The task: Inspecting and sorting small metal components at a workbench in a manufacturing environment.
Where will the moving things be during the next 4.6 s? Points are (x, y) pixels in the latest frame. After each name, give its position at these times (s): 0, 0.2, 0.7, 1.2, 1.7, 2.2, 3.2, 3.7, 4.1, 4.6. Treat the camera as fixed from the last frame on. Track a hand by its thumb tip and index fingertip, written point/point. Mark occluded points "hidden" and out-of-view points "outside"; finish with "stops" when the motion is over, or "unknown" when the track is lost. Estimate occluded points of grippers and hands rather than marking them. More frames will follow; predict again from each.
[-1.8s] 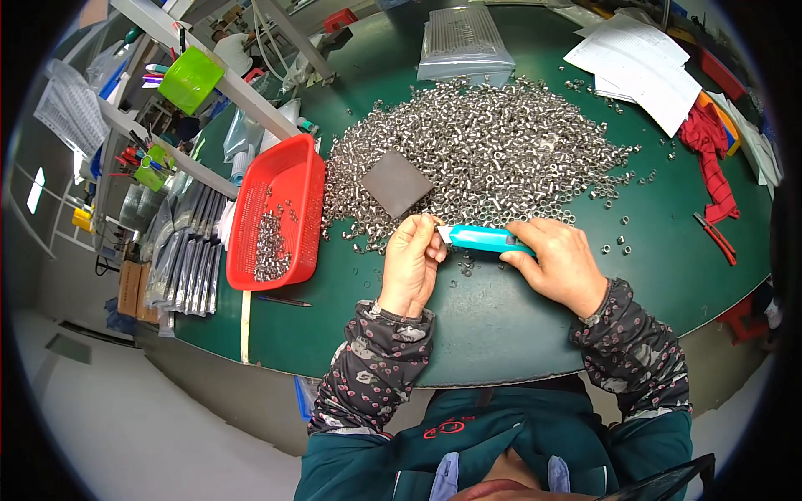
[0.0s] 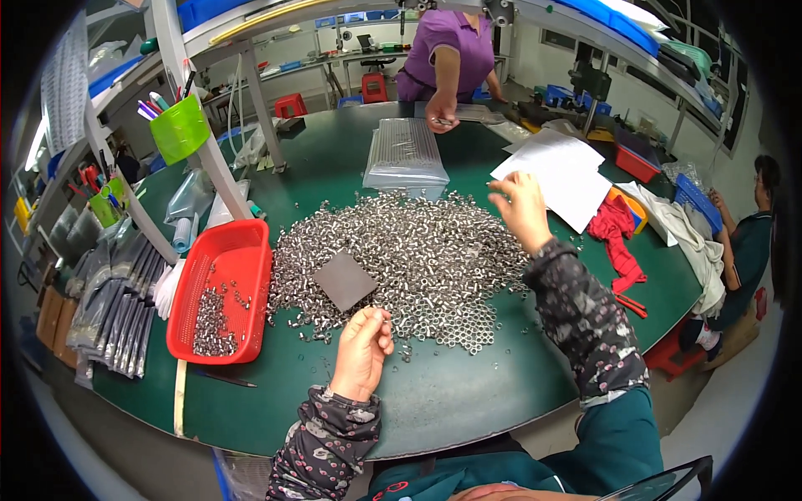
steel drill bit: (444, 121) (444, 121) (469, 150) (459, 285) (465, 307) (462, 310) (460, 321) (456, 329) stops
small metal ring: (387, 314) (394, 327) (392, 330) (384, 317) (385, 321) (388, 322) (400, 326) (413, 334) stops
left hand: (374, 316)/(382, 319) (381, 324)/(388, 327) (381, 325)/(389, 329) (374, 315)/(381, 317) (374, 319)/(383, 319) (380, 321)/(384, 318) (394, 327)/(394, 319) (407, 335)/(410, 329) stops
right hand: (494, 203)/(495, 191) (469, 162)/(471, 146) (469, 155)/(469, 148) (461, 298)/(454, 292) (461, 320)/(461, 310) (460, 321)/(458, 310) (460, 332)/(465, 318) (456, 342)/(456, 327) (455, 344)/(456, 331) (453, 348)/(458, 334)

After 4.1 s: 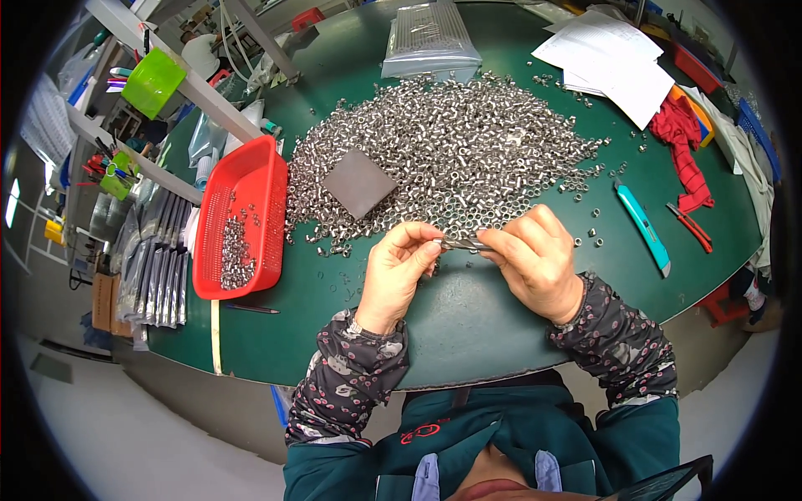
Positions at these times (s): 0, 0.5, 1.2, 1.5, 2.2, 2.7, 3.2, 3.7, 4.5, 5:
steel drill bit: (474, 245) (476, 247) (479, 243) (477, 243) (481, 220) (495, 198) (480, 219) (479, 217) (502, 209) (702, 171)
small metal ring: (442, 243) (441, 244) (440, 242) (438, 241) (434, 235) (448, 246) (423, 228) (416, 224) (408, 228) (403, 231)
left hand: (436, 246)/(438, 235) (435, 248)/(434, 236) (432, 246)/(434, 235) (432, 247)/(432, 235) (426, 238)/(428, 228) (437, 247)/(445, 241) (419, 232)/(420, 219) (409, 227)/(415, 216) (398, 229)/(401, 218) (391, 230)/(396, 222)
right hand: (491, 255)/(490, 238) (488, 259)/(494, 242) (486, 252)/(496, 246) (482, 251)/(494, 249) (495, 223)/(489, 261) (483, 218)/(491, 227) (487, 230)/(488, 227) (486, 231)/(486, 230) (499, 218)/(505, 209) (698, 175)/(702, 180)

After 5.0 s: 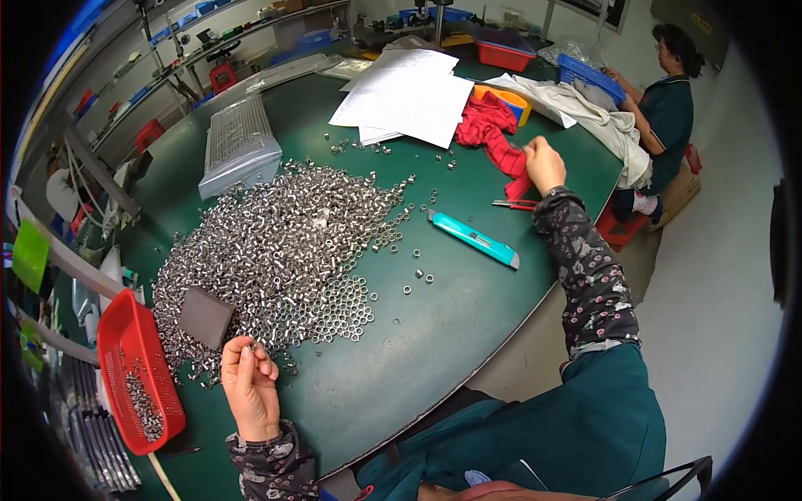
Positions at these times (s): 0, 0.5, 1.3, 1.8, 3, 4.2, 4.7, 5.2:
steel drill bit: (526, 149) hidden hidden (296, 306) (301, 329) stops
small metal ring: (254, 346) (253, 346) (259, 338) (263, 332) (276, 339) stops
left hand: (245, 349)/(246, 340) (243, 351)/(244, 342) (247, 343)/(249, 334) (257, 339)/(259, 329) (268, 343)/(273, 334) (276, 346)/(279, 335) stops
right hand: (524, 153)/(532, 155) (529, 166)/(527, 163) (522, 142)/(519, 145) (311, 306)/(309, 293) (315, 330)/(313, 319) (319, 328)/(318, 318) stops

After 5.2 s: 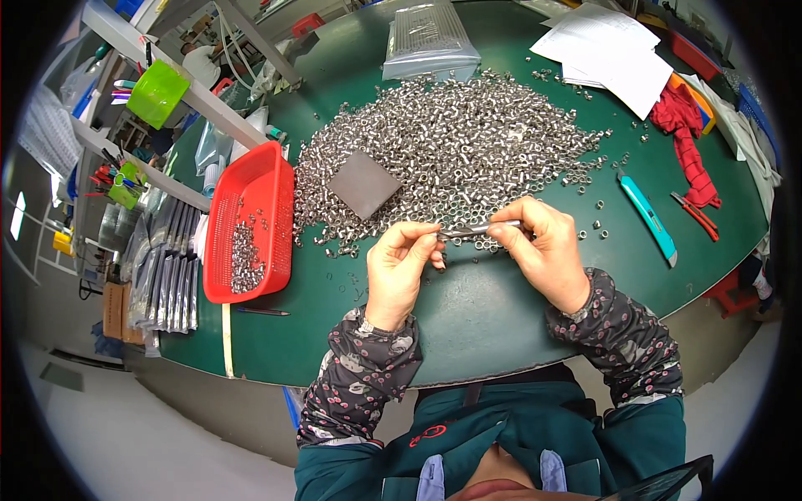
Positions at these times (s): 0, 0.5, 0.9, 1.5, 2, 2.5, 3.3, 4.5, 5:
steel drill bit: (480, 228) (478, 231) (482, 187) (506, 189) (496, 199) (496, 206) (497, 202) stops
small metal ring: (441, 234) (439, 233) (436, 229) (438, 227) (430, 221) (432, 223) (431, 230) (438, 236) (433, 223)
left hand: (431, 238)/(435, 228) (431, 237)/(434, 224) (425, 231)/(435, 222) (430, 229)/(439, 222) (423, 224)/(425, 214) (428, 228)/(423, 217) (420, 231)/(432, 222) (428, 235)/(436, 236) (417, 225)/(431, 220)
right hand: (492, 229)/(500, 226) (489, 221)/(501, 242) (500, 203)/(487, 227) (483, 213)/(502, 218) (478, 225)/(496, 228) (476, 230)/(495, 231) (520, 181)/(490, 222) (520, 184)/(475, 222) (519, 185)/(488, 227)

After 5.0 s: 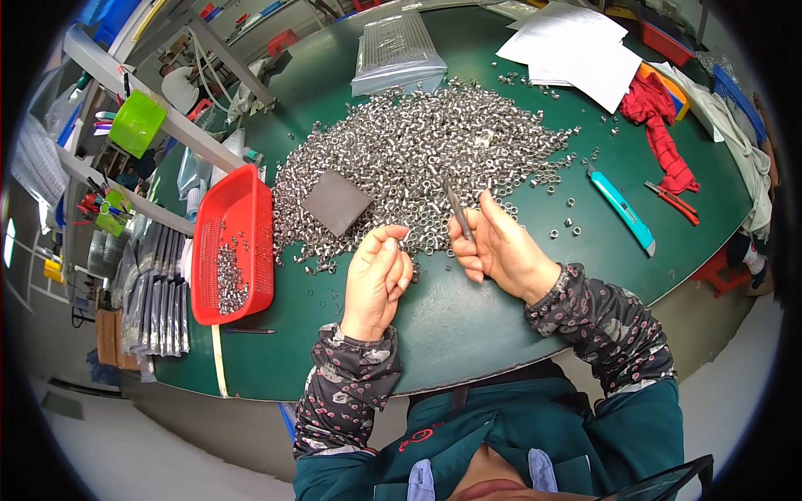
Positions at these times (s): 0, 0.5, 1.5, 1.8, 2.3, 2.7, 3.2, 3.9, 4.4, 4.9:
steel drill bit: (459, 210) (479, 200) (474, 200) (462, 213) (467, 219) (455, 233) (448, 240) stops
small metal ring: hidden hidden (418, 236) (392, 232) (396, 231) (410, 240) (415, 244) stops
left hand: (388, 239)/(402, 233) (399, 244)/(412, 235) (417, 240)/(416, 235) (381, 230)/(396, 229) (384, 230)/(401, 223) (400, 239)/(409, 234) (405, 240)/(416, 239) (407, 240)/(417, 242) (406, 239)/(416, 241) (405, 237)/(418, 247)
right hand: (485, 191)/(457, 235) (490, 182)/(488, 228) (489, 190)/(481, 224) (472, 224)/(475, 225) (471, 229)/(476, 219) (465, 242)/(469, 226) (462, 248)/(464, 234) (456, 255)/(465, 243) stops

